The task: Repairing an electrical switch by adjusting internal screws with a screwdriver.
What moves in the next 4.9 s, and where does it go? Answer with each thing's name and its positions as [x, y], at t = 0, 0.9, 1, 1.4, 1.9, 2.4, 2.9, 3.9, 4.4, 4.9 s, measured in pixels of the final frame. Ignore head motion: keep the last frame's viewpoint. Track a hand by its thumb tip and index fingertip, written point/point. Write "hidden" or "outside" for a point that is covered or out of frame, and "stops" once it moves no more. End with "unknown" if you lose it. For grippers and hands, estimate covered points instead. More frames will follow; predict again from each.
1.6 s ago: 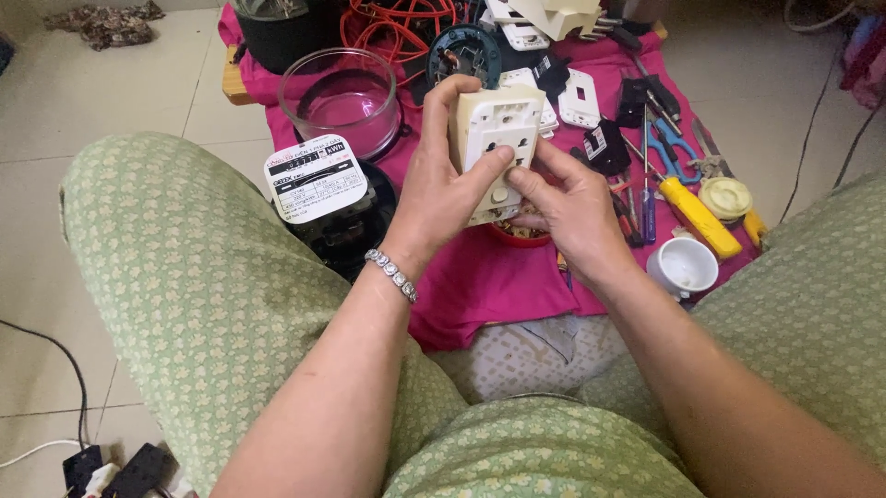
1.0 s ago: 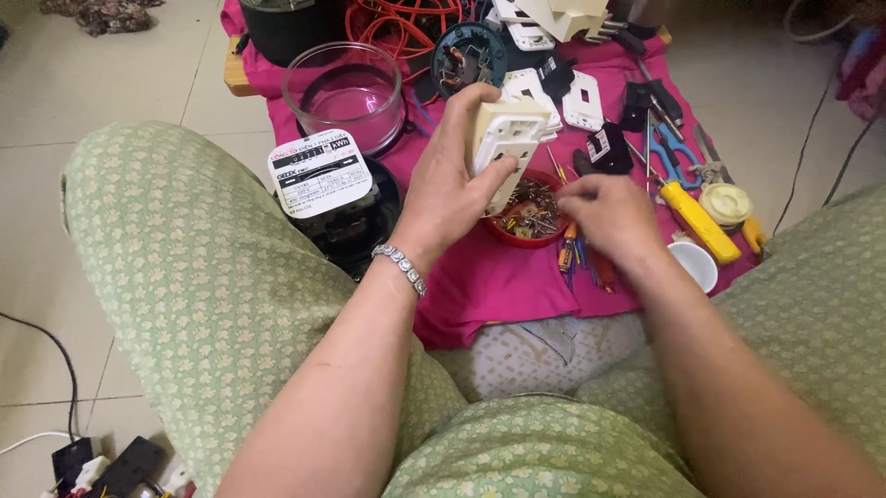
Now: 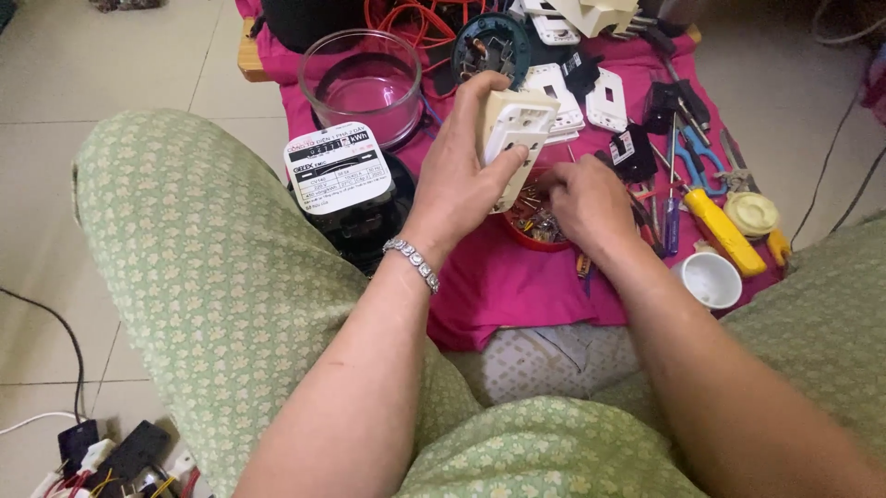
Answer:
cream and white switch box: [518, 144] [513, 145] [515, 144] [523, 145] [530, 148] [545, 148] [548, 150] [552, 147] [555, 150] [560, 151]
small metal screw: hidden hidden hidden hidden [572, 149] [566, 155] [559, 161] [563, 167] [565, 168] [570, 172]
left hand: [515, 158]/[502, 83] [513, 160]/[500, 85] [515, 158]/[501, 82] [522, 160]/[510, 84] [543, 158]/[516, 83] [548, 181]/[540, 109] [545, 186]/[551, 114] [545, 188]/[558, 119] [545, 192]/[560, 123] [551, 192]/[567, 120]
right hand: [557, 190]/[545, 189] [531, 196]/[524, 190] [531, 191]/[528, 185] [548, 193]/[533, 170] [585, 161]/[585, 154] [570, 169]/[567, 166] [565, 166]/[566, 169] [573, 171]/[568, 177] [570, 184]/[570, 182] [579, 170]/[571, 183]

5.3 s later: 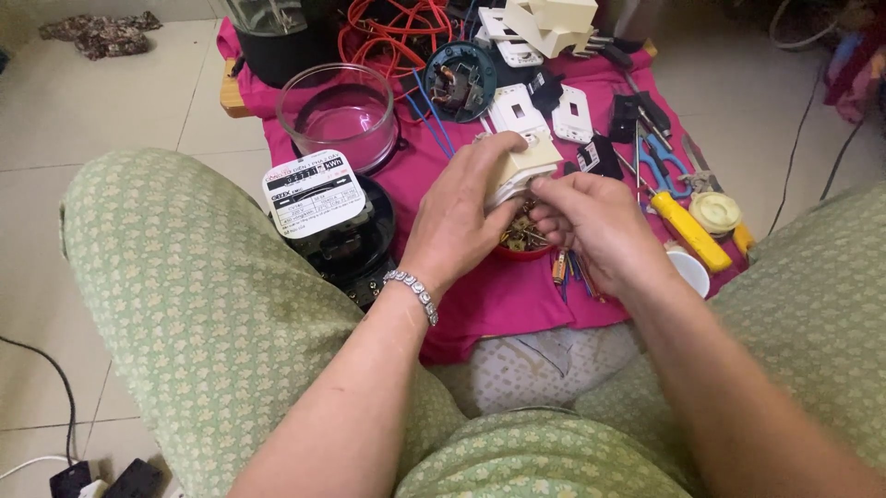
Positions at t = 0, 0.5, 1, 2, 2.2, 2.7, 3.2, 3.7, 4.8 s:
left hand: [517, 205]/[522, 141] [515, 203]/[523, 139] [511, 203]/[515, 136] [514, 196]/[506, 129] [513, 195]/[506, 127] [512, 195]/[507, 129] stops
right hand: [534, 181]/[538, 196] [539, 180]/[524, 194] [537, 175]/[518, 198] [534, 174]/[519, 199] [536, 175]/[524, 195] [525, 185]/[533, 193] [524, 179]/[528, 191] stops

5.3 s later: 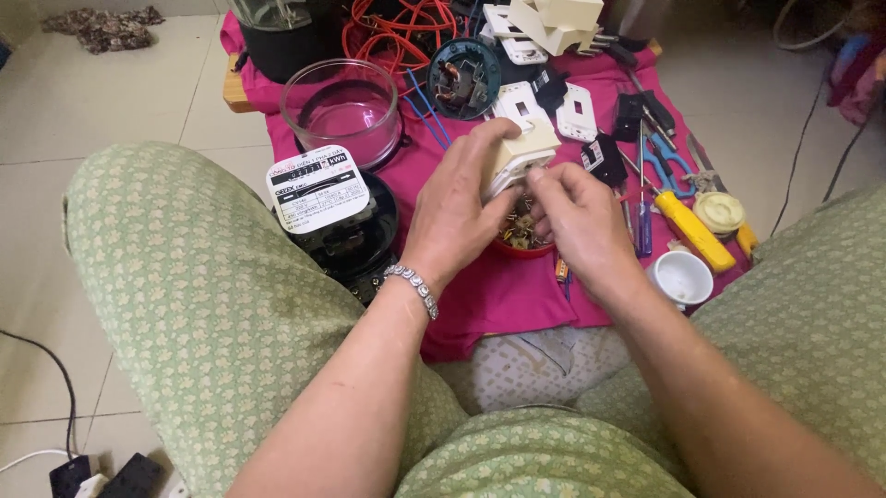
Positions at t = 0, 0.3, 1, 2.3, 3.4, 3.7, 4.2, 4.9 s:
cream and white switch box: [519, 155] [520, 157] [519, 156] [520, 158] [520, 158] [521, 160] [521, 161] [473, 138]
left hand: [516, 195]/[515, 129] [517, 196]/[517, 130] [519, 196]/[518, 130] [516, 200]/[518, 135] [516, 200]/[519, 136] [514, 202]/[520, 136] [516, 200]/[522, 139] [478, 172]/[461, 100]
right hand: [538, 174]/[529, 193] [541, 170]/[528, 193] [535, 179]/[531, 192] [533, 179]/[532, 194] [539, 178]/[530, 198] [537, 177]/[530, 195] [543, 176]/[525, 200] [592, 205]/[591, 210]

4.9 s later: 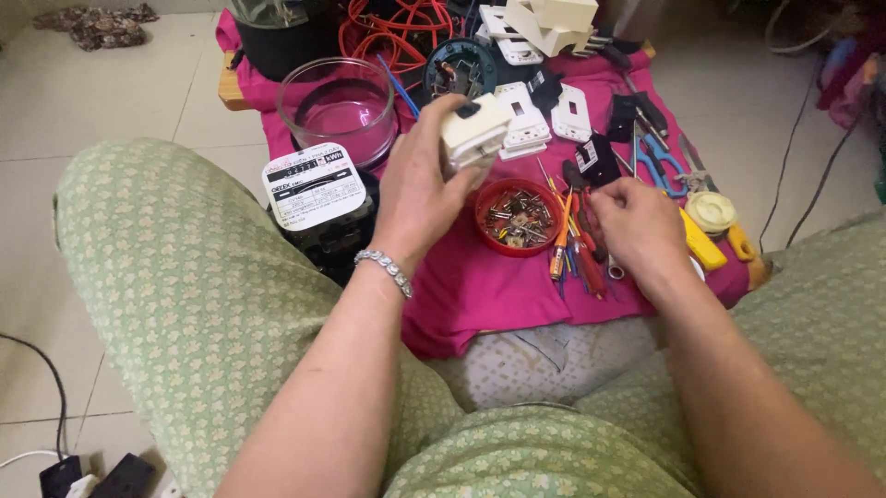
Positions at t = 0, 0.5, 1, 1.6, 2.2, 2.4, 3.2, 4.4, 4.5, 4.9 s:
cream and white switch box: [473, 138] [474, 147] [469, 152] stops
long red-handled screwdriver: [583, 249] hidden hidden hidden [561, 244] [556, 249] [552, 244] [548, 253] stops
left hand: [478, 172]/[461, 100] [479, 178]/[472, 110] [471, 176]/[463, 110] [464, 185]/[459, 121] [466, 179]/[450, 117] [468, 181]/[452, 120] stops
right hand: [591, 206]/[590, 211] [561, 253]/[573, 249] [577, 252]/[583, 243] [605, 230]/[604, 220] [579, 273]/[566, 250] [577, 278]/[564, 255] [577, 278]/[562, 258] [585, 257]/[566, 275] [583, 247]/[562, 277] [581, 251]/[562, 274]

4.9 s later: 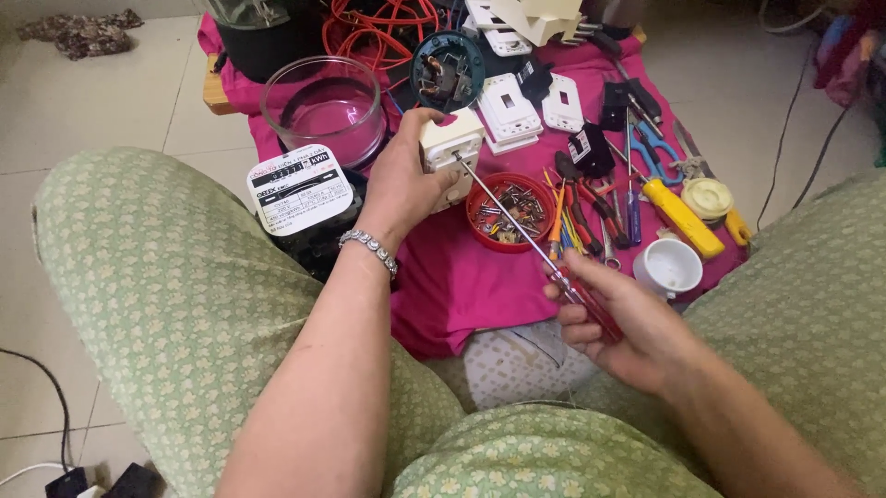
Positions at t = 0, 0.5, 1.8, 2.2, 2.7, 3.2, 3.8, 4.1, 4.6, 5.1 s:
right hand: [568, 243]/[551, 267] [564, 249]/[542, 271] [556, 256]/[536, 290] [568, 256]/[549, 287] [559, 250]/[542, 288] [552, 267]/[544, 281] [559, 270]/[568, 277] [562, 261]/[556, 274] [545, 282]/[552, 275] [553, 280]/[561, 274]

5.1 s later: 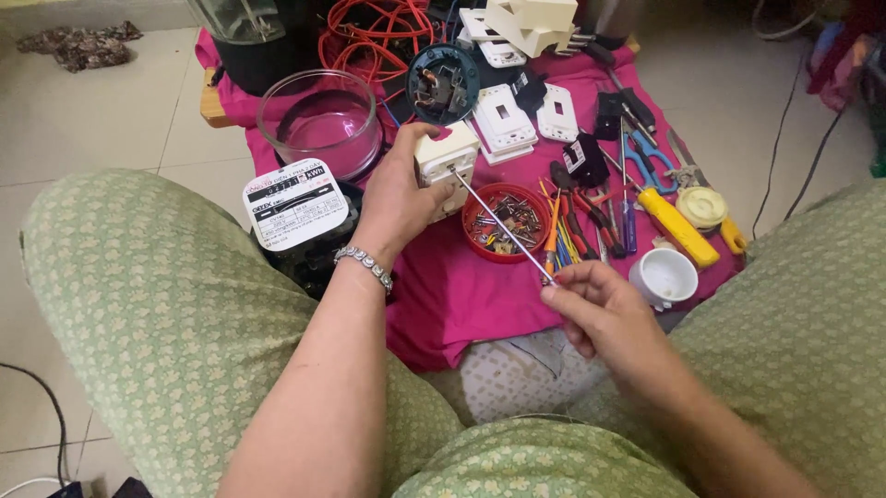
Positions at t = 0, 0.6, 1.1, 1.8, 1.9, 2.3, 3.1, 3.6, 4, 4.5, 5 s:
right hand: [550, 290]/[558, 284] [558, 274]/[537, 301] [552, 276]/[532, 302] [554, 282]/[547, 294] [559, 272]/[542, 299] [564, 266]/[545, 294] [553, 278]/[545, 295] [562, 279]/[520, 298] [558, 265]/[539, 298] [549, 269]/[543, 290] [553, 277]/[550, 286]

